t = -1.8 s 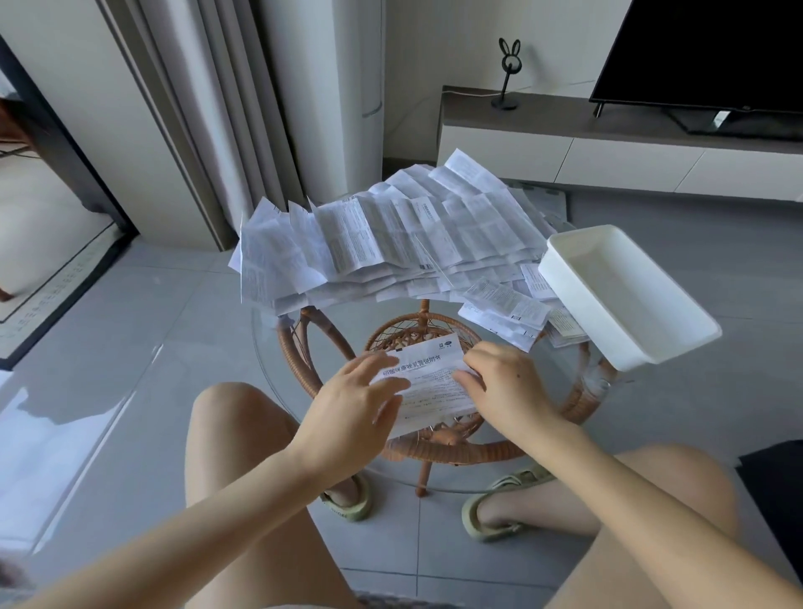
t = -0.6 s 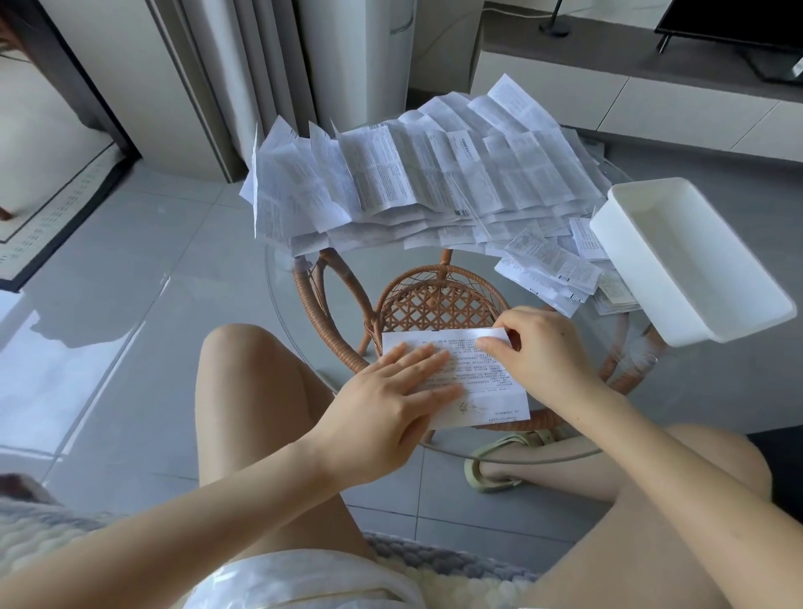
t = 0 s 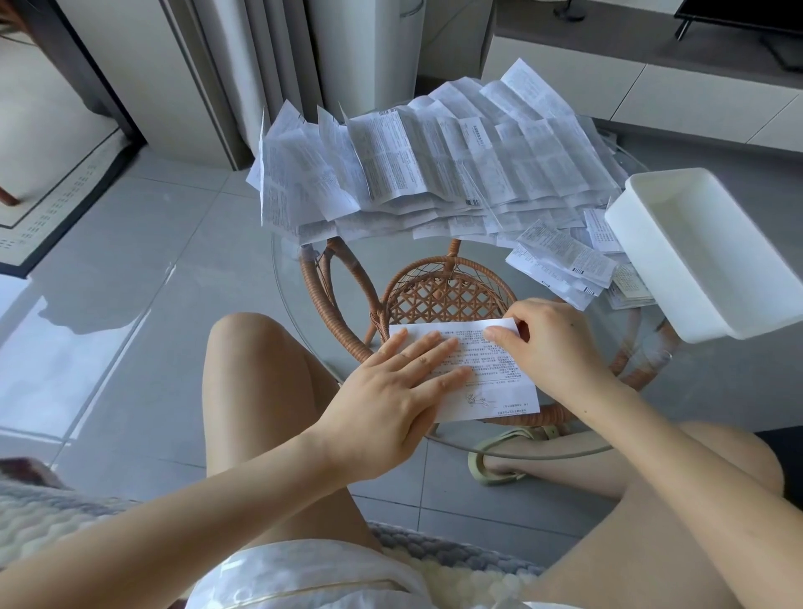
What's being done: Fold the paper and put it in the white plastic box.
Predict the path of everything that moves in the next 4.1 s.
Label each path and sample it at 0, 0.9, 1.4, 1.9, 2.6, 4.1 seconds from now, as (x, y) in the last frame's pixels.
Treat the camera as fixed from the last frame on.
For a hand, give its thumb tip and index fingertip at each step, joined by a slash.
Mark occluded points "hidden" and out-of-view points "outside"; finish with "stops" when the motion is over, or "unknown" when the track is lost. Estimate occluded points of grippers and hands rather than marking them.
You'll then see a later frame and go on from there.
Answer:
small printed paper leaflet: (464, 370) (456, 368) (466, 367) (460, 366) (465, 377) (471, 386)
left hand: (436, 393)/(462, 365) (442, 393)/(462, 351) (442, 396)/(469, 359) (420, 439)/(452, 377) (431, 366)/(415, 368) (453, 411)/(444, 408)
right hand: (486, 327)/(514, 337) (477, 349)/(496, 311) (511, 395)/(505, 344) (517, 397)/(495, 364) (501, 377)/(506, 374) (492, 395)/(548, 427)

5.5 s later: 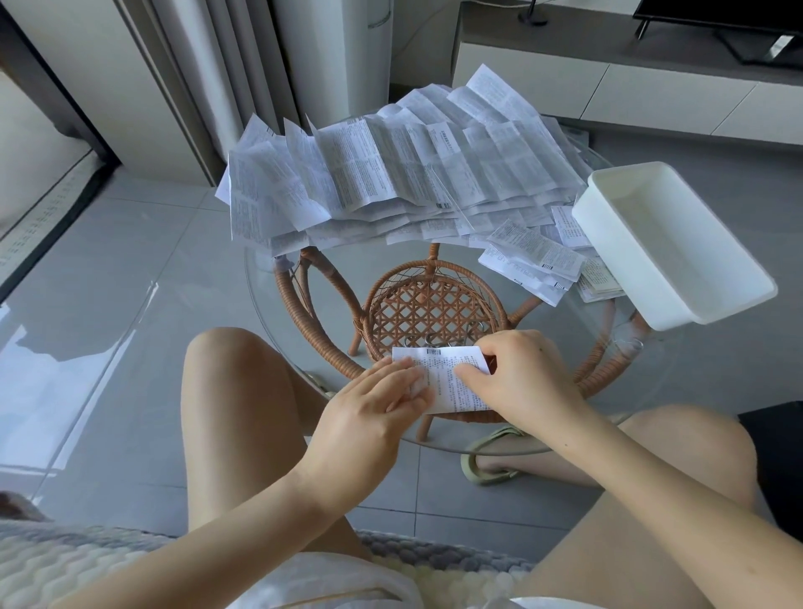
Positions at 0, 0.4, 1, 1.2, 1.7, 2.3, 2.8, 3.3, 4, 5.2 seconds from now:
small printed paper leaflet: (440, 379) (441, 380) (448, 377) (450, 378) (449, 381) (520, 295) (598, 167) (558, 198) (570, 222) hidden
large densely printed paper leaflet: (371, 161) (371, 161) (371, 161) (371, 161) (371, 161) (371, 161) (371, 161) (371, 161) (371, 161) (436, 40)
left hand: (402, 398)/(423, 392) (398, 394)/(426, 385) (417, 398)/(434, 379) (418, 401)/(432, 381) (411, 435)/(427, 387) (480, 266)/(471, 284) (562, 146)/(558, 149) (502, 183)/(517, 171) (530, 192)/(531, 197) (327, 105)/(293, 24)
right hand: (458, 360)/(495, 379) (460, 357)/(492, 379) (464, 385)/(488, 327) (479, 386)/(490, 329) (502, 392)/(494, 339) (623, 266)/(615, 234) (634, 272)/(651, 253) (679, 259)/(668, 250) (640, 274)/(647, 265) (477, 45)/(490, 89)

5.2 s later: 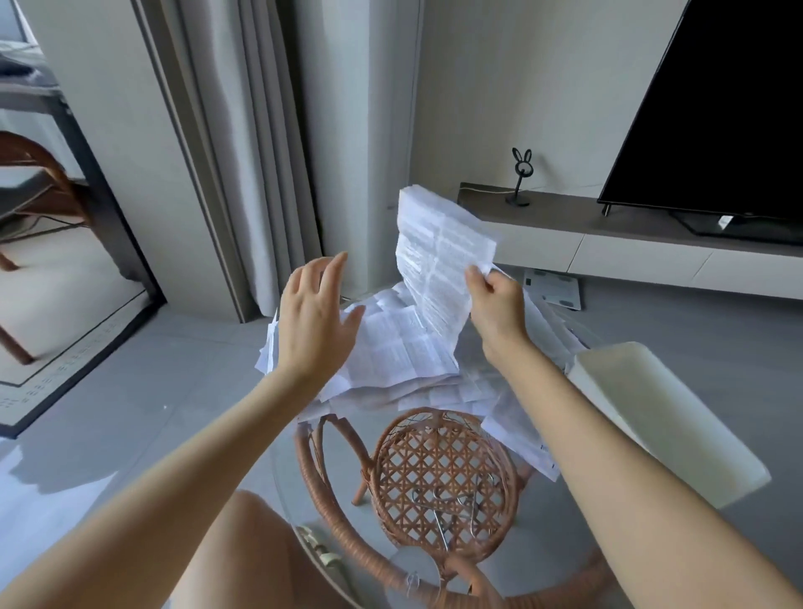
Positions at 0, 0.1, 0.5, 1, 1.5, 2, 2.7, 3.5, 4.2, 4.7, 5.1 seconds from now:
large densely printed paper leaflet: (439, 261) (453, 223) (426, 387) (436, 534) (436, 552) (440, 539) (443, 516) (466, 540) stops
left hand: (356, 306)/(337, 258) (354, 297)/(331, 251) (330, 326)/(350, 319) (405, 603)/(425, 487) outside/(428, 510) (390, 566)/(418, 496) (378, 573)/(374, 485) (450, 541)/(449, 514) (462, 574)/(441, 521) (467, 576)/(441, 516) (472, 581)/(445, 507)
right hand: (470, 269)/(481, 300) (485, 232)/(481, 269) (488, 434)/(466, 407) (502, 601)/(469, 568) outside (485, 544)/(469, 524) (468, 498)/(476, 486) (492, 513)/(521, 525) (485, 515)/(518, 533) (487, 497)/(533, 520) (496, 489)/(526, 513)

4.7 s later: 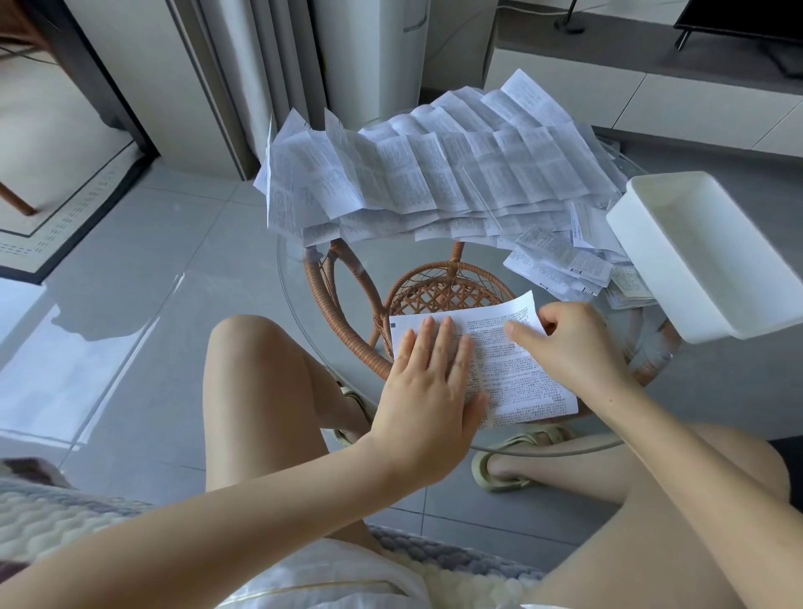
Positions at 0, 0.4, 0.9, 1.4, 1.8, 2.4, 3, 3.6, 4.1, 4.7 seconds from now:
left hand: (480, 387)/(456, 340) (485, 389)/(461, 331) (482, 396)/(461, 337) (475, 396)/(461, 337) (475, 397)/(459, 337) (483, 390)/(463, 328) (503, 402)/(478, 318) (447, 400)/(439, 342) (424, 417)/(442, 357) (441, 439)/(440, 423)
right hand: (506, 324)/(555, 340) (515, 318)/(544, 340) (532, 325)/(564, 364) (534, 331)/(559, 369) (529, 326)/(556, 364) (541, 312)/(555, 298) (536, 392)/(553, 354) (556, 393)/(561, 353) (590, 394)/(582, 341) (462, 438)/(450, 429)

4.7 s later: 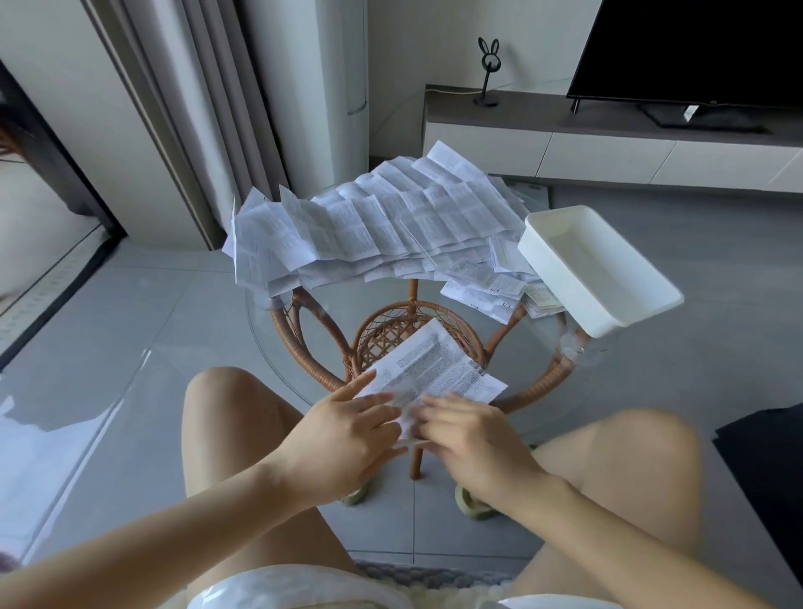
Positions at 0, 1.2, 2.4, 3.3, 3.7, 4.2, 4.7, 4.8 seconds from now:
left hand: (400, 439)/(400, 428) (392, 390)/(369, 373) (385, 385)/(380, 379) (402, 394)/(436, 385) (404, 402)/(450, 382) (403, 404)/(463, 406) stops
right hand: (418, 435)/(409, 432) (458, 376)/(493, 402) (464, 364)/(493, 395) (465, 368)/(490, 394) (449, 402)/(481, 365) (484, 407)/(487, 362) (492, 392)/(478, 364) (468, 393)/(469, 361)

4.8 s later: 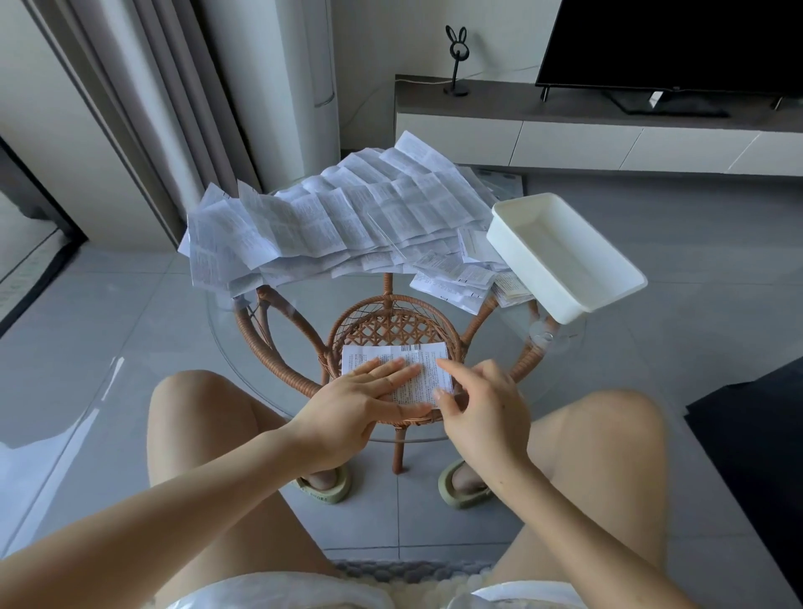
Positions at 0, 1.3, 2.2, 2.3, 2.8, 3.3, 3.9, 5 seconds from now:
large densely printed paper leaflet: (398, 375) (409, 399) (407, 394) (408, 393) (410, 393) (409, 393) (413, 394) (468, 244)
left hand: (369, 403)/(430, 401) (397, 439)/(399, 421) (367, 430)/(384, 406) (371, 426)/(389, 410) (380, 420)/(383, 414) (381, 425)/(398, 408) (369, 430)/(394, 411) (447, 229)/(444, 246)
right hand: (437, 386)/(438, 353) (442, 427)/(441, 434) (428, 379)/(439, 390) (429, 378)/(440, 390) (435, 378)/(452, 392) (434, 380)/(451, 389) (451, 387)/(447, 353) (538, 282)/(554, 257)

